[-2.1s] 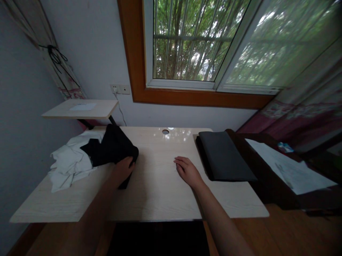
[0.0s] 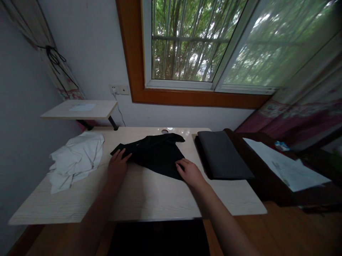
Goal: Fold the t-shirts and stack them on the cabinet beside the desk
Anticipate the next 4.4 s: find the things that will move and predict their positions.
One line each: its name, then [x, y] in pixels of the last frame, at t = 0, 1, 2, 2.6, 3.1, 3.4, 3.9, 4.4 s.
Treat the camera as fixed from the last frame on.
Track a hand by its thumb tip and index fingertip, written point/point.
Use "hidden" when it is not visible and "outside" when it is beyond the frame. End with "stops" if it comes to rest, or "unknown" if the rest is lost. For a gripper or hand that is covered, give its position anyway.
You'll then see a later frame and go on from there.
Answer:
black Nike t-shirt: [156, 152] [150, 178] [164, 169] [159, 174] [164, 183] [164, 184] [164, 183] [166, 183]
left hand: [123, 162]/[132, 154] [133, 163]/[135, 165] [133, 165]/[138, 161] [131, 164]/[132, 166] [128, 160]/[129, 157] [126, 159]/[128, 158] [124, 160]/[125, 154] [126, 160]/[128, 157]
right hand: [177, 165]/[174, 165] [165, 166]/[164, 161] [189, 144]/[189, 140] [170, 162]/[169, 158] [178, 155]/[176, 153] [169, 147]/[168, 145] [170, 148]/[171, 148] [183, 145]/[183, 145]

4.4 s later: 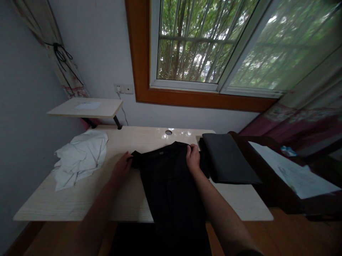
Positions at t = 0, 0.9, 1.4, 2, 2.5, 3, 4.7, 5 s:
black Nike t-shirt: [171, 185] [172, 185] [150, 185] [156, 178] [158, 174] [157, 156] [161, 151] [162, 151]
left hand: [131, 160]/[132, 157] [124, 155]/[123, 156] [111, 147]/[108, 148] [126, 148]/[127, 147] [131, 164]/[132, 159] [135, 153]/[136, 146] [140, 168]/[137, 164] [146, 173]/[146, 167]
right hand: [188, 147]/[188, 146] [192, 147]/[191, 148] [189, 163]/[184, 157] [188, 150]/[185, 147] [182, 164]/[179, 157] [179, 153]/[178, 148] [188, 154]/[188, 157] unknown

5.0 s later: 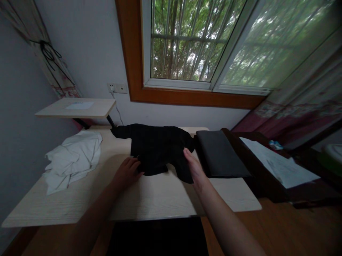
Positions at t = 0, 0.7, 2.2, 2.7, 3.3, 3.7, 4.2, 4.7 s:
black Nike t-shirt: [157, 149] [156, 153] [162, 157] [162, 157] [164, 163] [166, 164] [165, 164] [153, 168]
left hand: [141, 171]/[141, 166] [130, 161]/[133, 158] [138, 168]/[139, 156] [134, 155]/[134, 149] [138, 170]/[139, 160] [142, 174]/[137, 158] [139, 177]/[136, 159] [98, 177]/[101, 166]

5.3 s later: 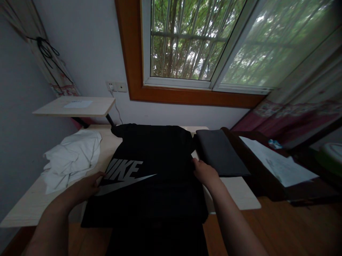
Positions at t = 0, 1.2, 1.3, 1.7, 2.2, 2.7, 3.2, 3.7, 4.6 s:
black Nike t-shirt: [152, 172] [149, 176] [148, 177] [148, 180] [147, 182] [148, 181] [146, 181] [149, 180] [148, 182]
left hand: [99, 187]/[105, 176] [131, 172]/[134, 161] [129, 176]/[133, 165] [125, 192]/[129, 178] [135, 168]/[135, 161] [135, 154]/[132, 146] [130, 147]/[127, 140] [129, 148]/[131, 142] [129, 155]/[129, 147]
right hand: [197, 168]/[192, 162] [167, 165]/[166, 161] [168, 162]/[166, 160] [164, 162]/[163, 154] [164, 173]/[161, 164] [165, 163]/[165, 154] [157, 147]/[159, 140] [168, 149]/[170, 142] [169, 153]/[170, 146]

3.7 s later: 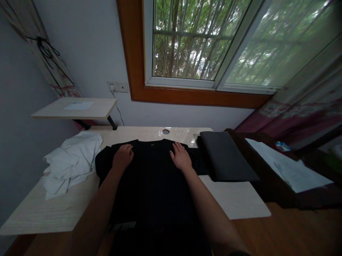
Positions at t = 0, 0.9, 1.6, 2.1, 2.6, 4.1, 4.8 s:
black Nike t-shirt: [152, 185] [151, 187] [150, 188] [149, 187] [147, 184] [137, 185] [136, 186]
left hand: [131, 150]/[133, 145] [131, 158]/[131, 150] [131, 157]/[132, 149] [131, 155]/[132, 147] [126, 152]/[128, 145] [162, 172]/[168, 164] [160, 168]/[163, 159]
right hand: [171, 151]/[173, 144] [172, 156]/[174, 149] [171, 158]/[172, 150] [158, 158]/[157, 149] [190, 151]/[189, 147] [196, 157]/[202, 144] [184, 162]/[179, 158]

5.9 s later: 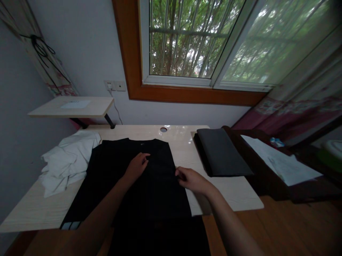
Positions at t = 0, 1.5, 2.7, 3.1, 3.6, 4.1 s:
black Nike t-shirt: [135, 183] [135, 184] [151, 179] [148, 181] stops
left hand: [146, 161]/[151, 156] [147, 170]/[151, 160] [146, 158]/[144, 149] [136, 155]/[134, 147] stops
right hand: [181, 181]/[176, 177] [162, 161]/[164, 152] [173, 154]/[174, 146] [164, 153]/[167, 145] [166, 159]/[167, 156] [164, 161]/[165, 160]

